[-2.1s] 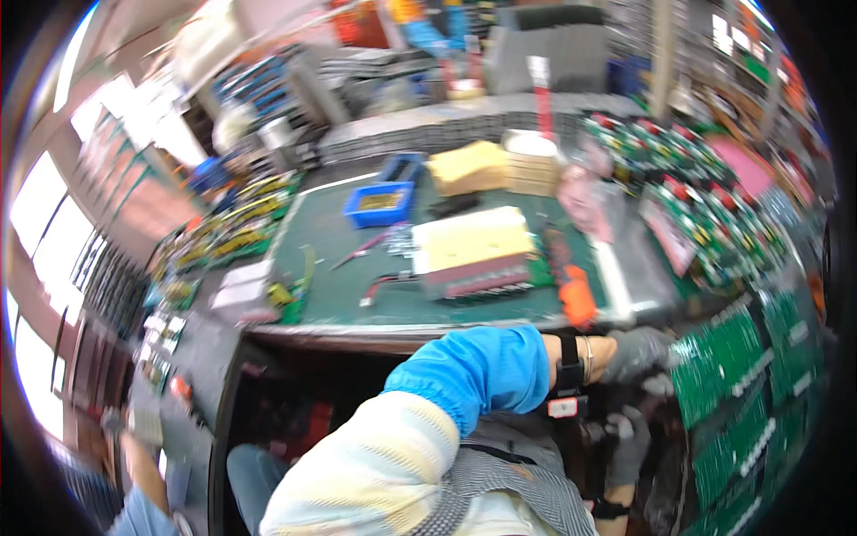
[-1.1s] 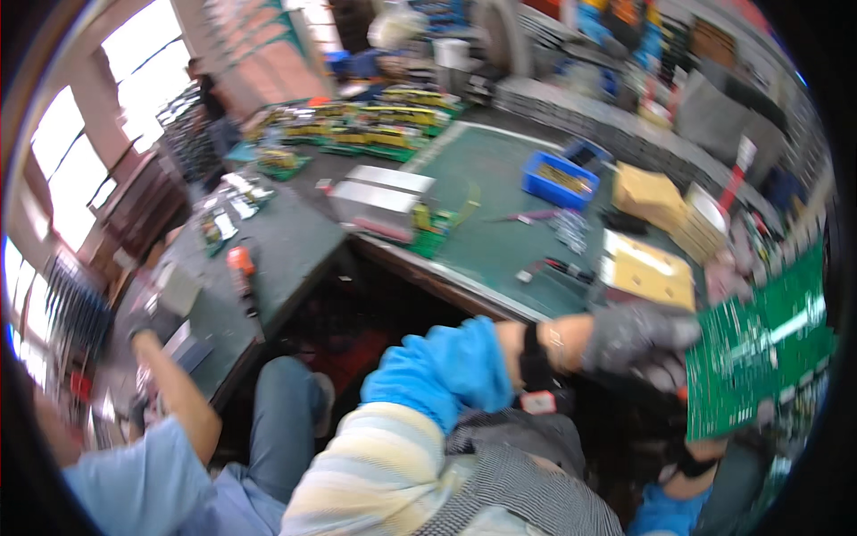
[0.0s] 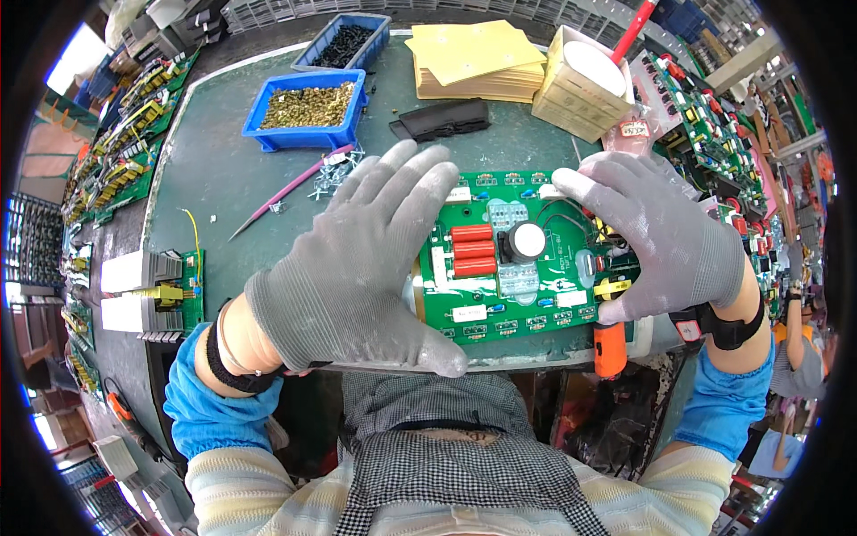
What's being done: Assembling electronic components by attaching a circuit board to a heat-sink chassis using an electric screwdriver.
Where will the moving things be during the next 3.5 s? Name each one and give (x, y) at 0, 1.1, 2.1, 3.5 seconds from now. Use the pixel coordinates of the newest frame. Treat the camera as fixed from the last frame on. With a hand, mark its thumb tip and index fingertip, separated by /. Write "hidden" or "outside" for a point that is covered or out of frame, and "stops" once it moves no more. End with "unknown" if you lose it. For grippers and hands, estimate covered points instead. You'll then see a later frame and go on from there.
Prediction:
green circuit board with red capacitors: (522, 255) (518, 253) (512, 246) (506, 245)
left hand: (449, 374)/(446, 158) (442, 334)/(435, 178) (447, 318)/(434, 161) (418, 322)/(383, 181)
right hand: (601, 317)/(574, 175) (570, 332)/(552, 177) (572, 305)/(539, 156) (580, 304)/(546, 163)

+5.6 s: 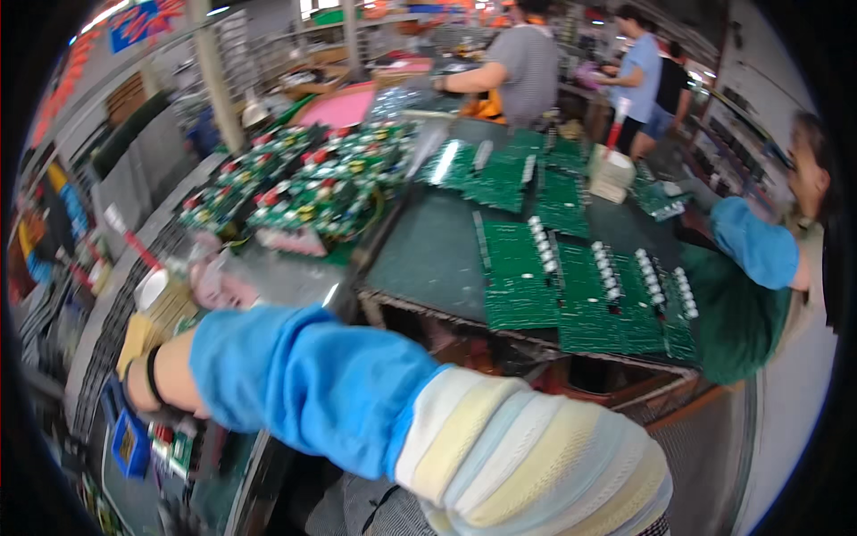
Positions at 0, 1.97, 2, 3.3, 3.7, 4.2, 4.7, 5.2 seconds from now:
green circuit board with red capacitors: (181, 431) (186, 401) (185, 399) (195, 418) (198, 419) (197, 420) (191, 428) (192, 426)
red and black wires with white connector: hidden (146, 466) (145, 466) (171, 452) (169, 450) (166, 447) (174, 457) (172, 453)
left hand: (161, 516)/(159, 492) (144, 482)/(139, 454) (143, 483)/(137, 454) (163, 448)/(167, 458) (169, 443)/(169, 449) (164, 451)/(151, 444) (172, 460)/(167, 463) (177, 457)/(175, 455)
right hand: (190, 421)/(161, 420) (216, 415)/(160, 403) (216, 414)/(161, 402) (217, 422)/(170, 409) (219, 422)/(173, 408) (214, 424)/(173, 413) (210, 430)/(176, 418) (207, 431)/(183, 415)

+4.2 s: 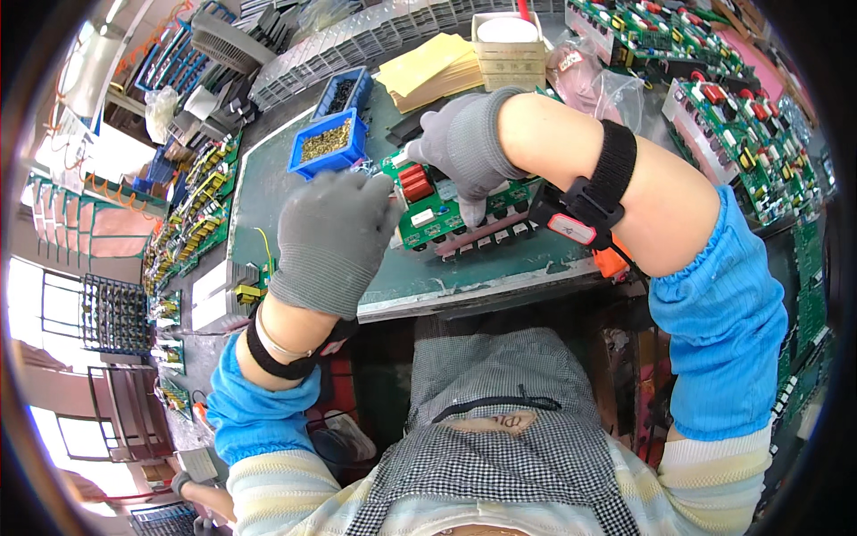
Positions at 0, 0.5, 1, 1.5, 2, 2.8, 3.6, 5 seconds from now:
green circuit board with red capacitors: (462, 194) (452, 191) (454, 190) (454, 187) (448, 183) (457, 177) (452, 182) (467, 170)
red and black wires with white connector: (396, 196) (409, 180) (407, 173) (361, 204) (381, 203) (395, 194) (391, 196) (387, 181)
left hand: (390, 199)/(377, 179) (387, 211)/(374, 206) (398, 213)/(394, 207) (373, 232)/(367, 207) (398, 234)/(395, 231) (412, 229)/(409, 213) (406, 237)/(404, 218) (316, 129)/(320, 126)
right hand: (484, 221)/(432, 162) (476, 224)/(436, 172) (467, 219)/(450, 176) (496, 215)/(436, 150) (501, 214)/(437, 148) (506, 203)/(442, 143) (500, 211)/(437, 151) (462, 223)/(436, 184)

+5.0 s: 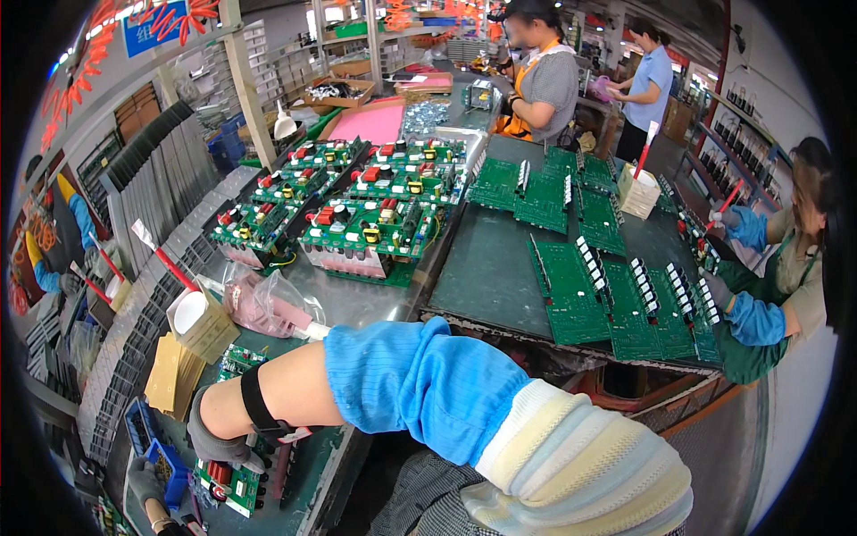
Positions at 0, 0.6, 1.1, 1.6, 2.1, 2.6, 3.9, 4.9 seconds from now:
orange and black electric screwdriver: (333, 400) (333, 400) (333, 400) (333, 400) (335, 398) (403, 423) (361, 522) outside
left hand: (147, 464)/(148, 460) (132, 459)/(132, 455) (117, 466)/(117, 460) (155, 487)/(157, 474) (179, 515)/(185, 504) (197, 516)/(204, 507) (194, 532)/(205, 535) outside
right hand: (270, 467)/(239, 455) (266, 463)/(236, 453) (250, 421)/(222, 388) (308, 368)/(312, 352) (296, 395)/(294, 379) (355, 410)/(339, 405) outside/(311, 517) outside/(362, 535)

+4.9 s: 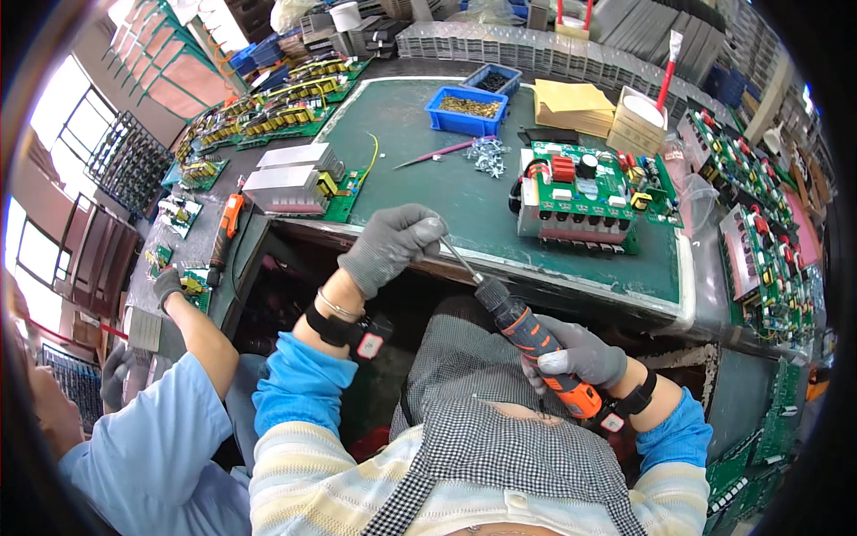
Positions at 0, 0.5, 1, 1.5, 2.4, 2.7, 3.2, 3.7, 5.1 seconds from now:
orange and black electric screwdriver: (538, 347) (602, 296) (662, 260) (674, 267) (682, 336) (691, 321) (740, 285) (808, 275) (619, 69)
flat black strip: hidden hidden (550, 137) (556, 129) (481, 130) (475, 154) (463, 176) (490, 166) (516, 170)
small brass screw: (439, 236) (572, 140) (679, 136) (701, 150) hidden hidden hidden hidden (523, 127)
left hand: (441, 222)/(442, 228) (436, 152)/(430, 143) (515, 131)/(500, 118) (542, 144)/(527, 126) (481, 119)/(467, 135) (467, 139)/(465, 155) (455, 164)/(458, 175) (486, 159)/(490, 169) (515, 166)/(507, 190)
right hand: (536, 365)/(510, 327) (596, 331)/(580, 290) (658, 300)/(636, 282) (678, 296)/(652, 284) (655, 360)/(647, 310) (657, 340)/(653, 290) (767, 311)/(764, 232) (784, 268)/(818, 223) (614, 76)/(619, 17)

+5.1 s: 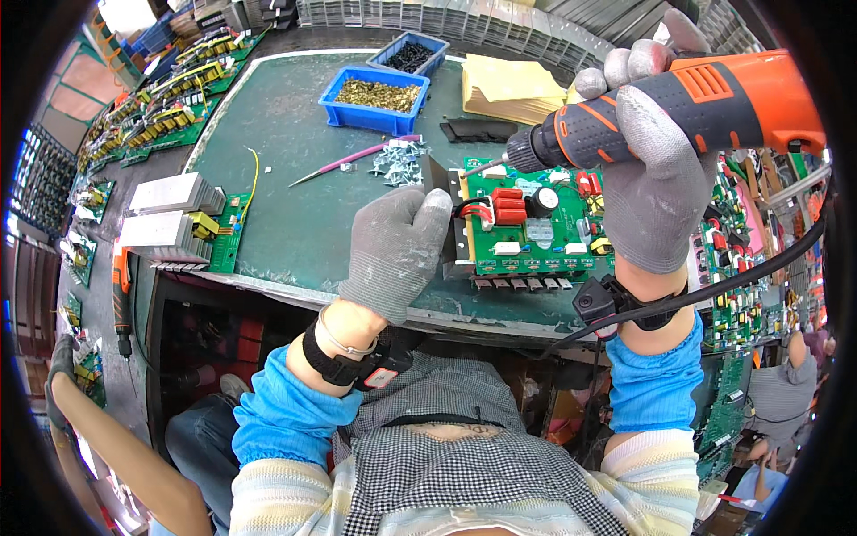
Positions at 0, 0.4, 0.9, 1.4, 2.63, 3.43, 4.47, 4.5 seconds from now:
orange and black electric screwdriver: (656, 118) (660, 128) (613, 61) (501, 32) (717, 199) (689, 183) stops
left hand: (439, 193)/(428, 221) (441, 189)/(427, 221) (440, 187)/(425, 215) (441, 190)/(427, 212) (314, 220)/(326, 223) (380, 281)/(391, 273) (360, 256)/(391, 247) (358, 255)/(391, 247)
right hand: (637, 119)/(662, 24) (622, 119)/(656, 31) (560, 67)/(572, 12) (459, 22)/outside (629, 323)/(679, 225) (582, 281)/(641, 221) (636, 215)/(647, 151) (635, 217)/(648, 153)

